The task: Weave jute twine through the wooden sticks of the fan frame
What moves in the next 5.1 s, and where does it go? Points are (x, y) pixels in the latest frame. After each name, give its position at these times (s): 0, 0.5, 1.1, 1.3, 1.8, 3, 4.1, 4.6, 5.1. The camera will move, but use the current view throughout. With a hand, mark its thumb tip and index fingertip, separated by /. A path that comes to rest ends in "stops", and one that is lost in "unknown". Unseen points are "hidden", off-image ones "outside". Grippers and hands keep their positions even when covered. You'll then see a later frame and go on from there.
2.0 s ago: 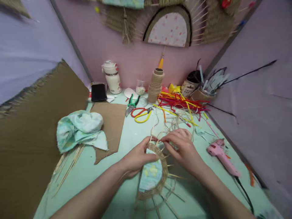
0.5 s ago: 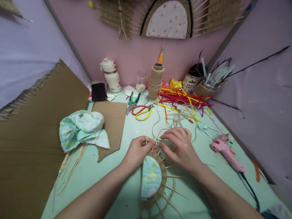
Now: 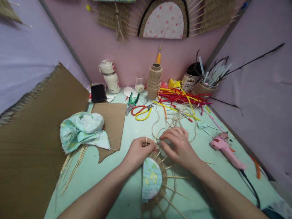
semicircular fan frame with wooden sticks: (155, 178) (155, 178) (152, 174) (152, 174) (153, 174) (148, 174) (145, 171) (147, 172) (144, 158)
loose jute twine strand: (166, 126) (166, 127) (167, 127) (167, 127) (169, 127) (171, 130) (170, 130) (177, 128) (178, 128)
left hand: (158, 143)/(157, 145) (157, 142)/(155, 145) (150, 133)/(157, 142) (156, 140)/(157, 146) (152, 134)/(160, 142) (153, 143)/(157, 140) (152, 152)/(155, 138) (152, 156)/(157, 145) (147, 136)/(149, 131)
right hand: (163, 142)/(161, 140) (165, 137)/(161, 137) (166, 135)/(164, 140) (166, 135)/(164, 141) (167, 135)/(164, 140) (166, 137)/(162, 134) (170, 134)/(169, 135) (175, 131)/(173, 131) (175, 132)/(172, 132)

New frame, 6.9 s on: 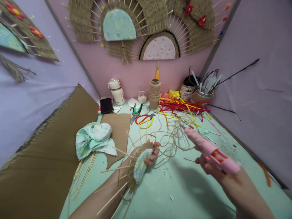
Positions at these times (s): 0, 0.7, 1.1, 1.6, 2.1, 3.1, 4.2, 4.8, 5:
semicircular fan frame with wooden sticks: (139, 165) (143, 167) (143, 167) (142, 167) (142, 167) (150, 170) (153, 169) (152, 169) (152, 173)
loose jute twine strand: (171, 139) (171, 139) (171, 139) (171, 139) (171, 139) (171, 139) (167, 134) stops
pink hot glue gun: (212, 153) (177, 154) (177, 153) (178, 153) (179, 154) (225, 160) stops
left hand: (151, 142)/(158, 145) (154, 146)/(159, 151) (154, 146)/(160, 151) (155, 147)/(159, 151) (155, 146)/(160, 150) (153, 142)/(155, 146) (153, 141)/(150, 146) (152, 141)/(149, 146) (155, 144)/(152, 145)
right hand: (203, 159)/(197, 140) (176, 162)/(173, 160) (176, 161)/(174, 159) (176, 161)/(175, 161) (177, 162)/(175, 161) (169, 140)/(164, 128) (167, 143)/(166, 144) stops

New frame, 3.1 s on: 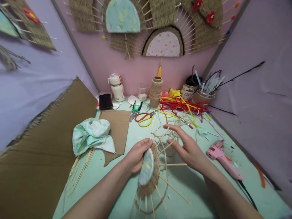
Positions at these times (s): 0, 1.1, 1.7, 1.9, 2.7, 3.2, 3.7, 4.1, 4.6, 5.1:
semicircular fan frame with wooden sticks: (149, 168) (152, 168) (151, 167) (151, 172) (150, 179) (151, 180) (150, 180) (150, 180) (147, 177) (148, 175)
left hand: (153, 140)/(155, 145) (153, 140)/(149, 145) (152, 139)/(149, 144) (155, 142)/(152, 143) (160, 150)/(158, 150) (161, 151)/(159, 151) (159, 149)/(160, 149) (161, 153)/(158, 151) (157, 149)/(155, 148) (155, 146)/(153, 144)
right hand: (169, 139)/(165, 127) (167, 142)/(166, 143) (167, 141)/(165, 143) (166, 143)/(164, 145) (164, 152)/(162, 154) (164, 153)/(162, 155) (164, 152)/(161, 154) (163, 151)/(161, 155) (169, 148)/(166, 148) (178, 139)/(175, 145)

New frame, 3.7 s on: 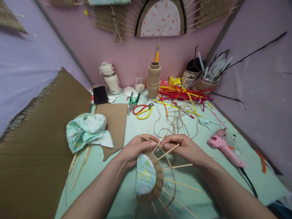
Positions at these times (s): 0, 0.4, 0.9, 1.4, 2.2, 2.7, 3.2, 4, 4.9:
semicircular fan frame with wooden sticks: (149, 175) (149, 175) (147, 172) (147, 169) (126, 156) (103, 151) (114, 153) (130, 155) (136, 166)
loose jute twine strand: (167, 132) (167, 132) (167, 130) (171, 131) (175, 123) (181, 121) (167, 125) (172, 124) (180, 129)
left hand: (157, 143)/(159, 143) (160, 147)/(157, 145) (156, 143)/(154, 142) (154, 140)/(152, 137) (114, 116)/(117, 114) (85, 116)/(86, 113) unknown
right hand: (163, 145)/(160, 148) (163, 144)/(160, 148) (169, 140)/(165, 141) (178, 131)/(175, 137) (189, 118)/(186, 119) (253, 107)/(249, 107) (178, 128)/(177, 118) (185, 126)/(179, 124) (160, 131)/(157, 132)

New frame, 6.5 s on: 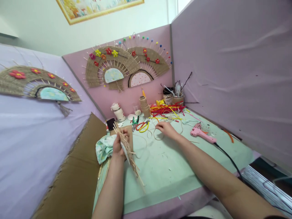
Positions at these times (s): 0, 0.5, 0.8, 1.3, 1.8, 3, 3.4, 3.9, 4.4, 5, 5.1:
semicircular fan frame with wooden sticks: (128, 153) (130, 152) (138, 155) (143, 153) (142, 152) (150, 152) (149, 146) (144, 144) (143, 143) (140, 144) (138, 144)
loose jute twine strand: (156, 133) (168, 126) (160, 129) (162, 128) (162, 128) (165, 127) stops
left hand: (120, 130)/(123, 131) (123, 130)/(126, 126) (136, 132)/(137, 127) (139, 132)/(137, 127) (136, 132)/(137, 129) (140, 140)/(147, 132) (147, 138)/(150, 131) (144, 136)/(146, 130) (143, 138)/(144, 129) (140, 141)/(140, 129) (138, 140)/(139, 129)
right hand: (157, 127)/(156, 128) (175, 109)/(174, 109) (159, 119)/(159, 123) (150, 133)/(147, 136) (151, 135)/(149, 136) (154, 133)/(155, 135) (155, 130)/(157, 131) (154, 129)/(151, 130) (154, 131)/(152, 130) stops

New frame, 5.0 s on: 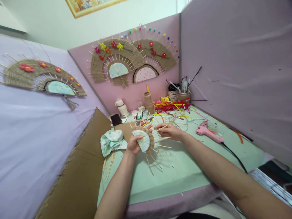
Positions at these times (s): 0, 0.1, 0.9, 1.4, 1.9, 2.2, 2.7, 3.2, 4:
semicircular fan frame with wooden sticks: (144, 140) (142, 140) (138, 137) (140, 137) (139, 137) (137, 137) (134, 136) (132, 134) (137, 135)
loose jute twine strand: (169, 122) (168, 122) (159, 127) (167, 123) (166, 124) (166, 123) (164, 124) (159, 127) (166, 127)
left hand: (143, 136)/(144, 125) (142, 135)/(143, 124) (139, 132)/(138, 120) (138, 133)/(140, 122) (136, 133)/(139, 121) (134, 133)/(137, 120) (132, 132)/(133, 120) (130, 131)/(130, 123) (135, 132)/(135, 122)
right hand: (159, 130)/(155, 129) (159, 128)/(156, 128) (160, 123)/(160, 125) (157, 130)/(154, 128) (157, 131)/(154, 130) (158, 130)/(154, 129) (157, 131)/(153, 130) (158, 125)/(158, 127) (154, 136)/(154, 139)

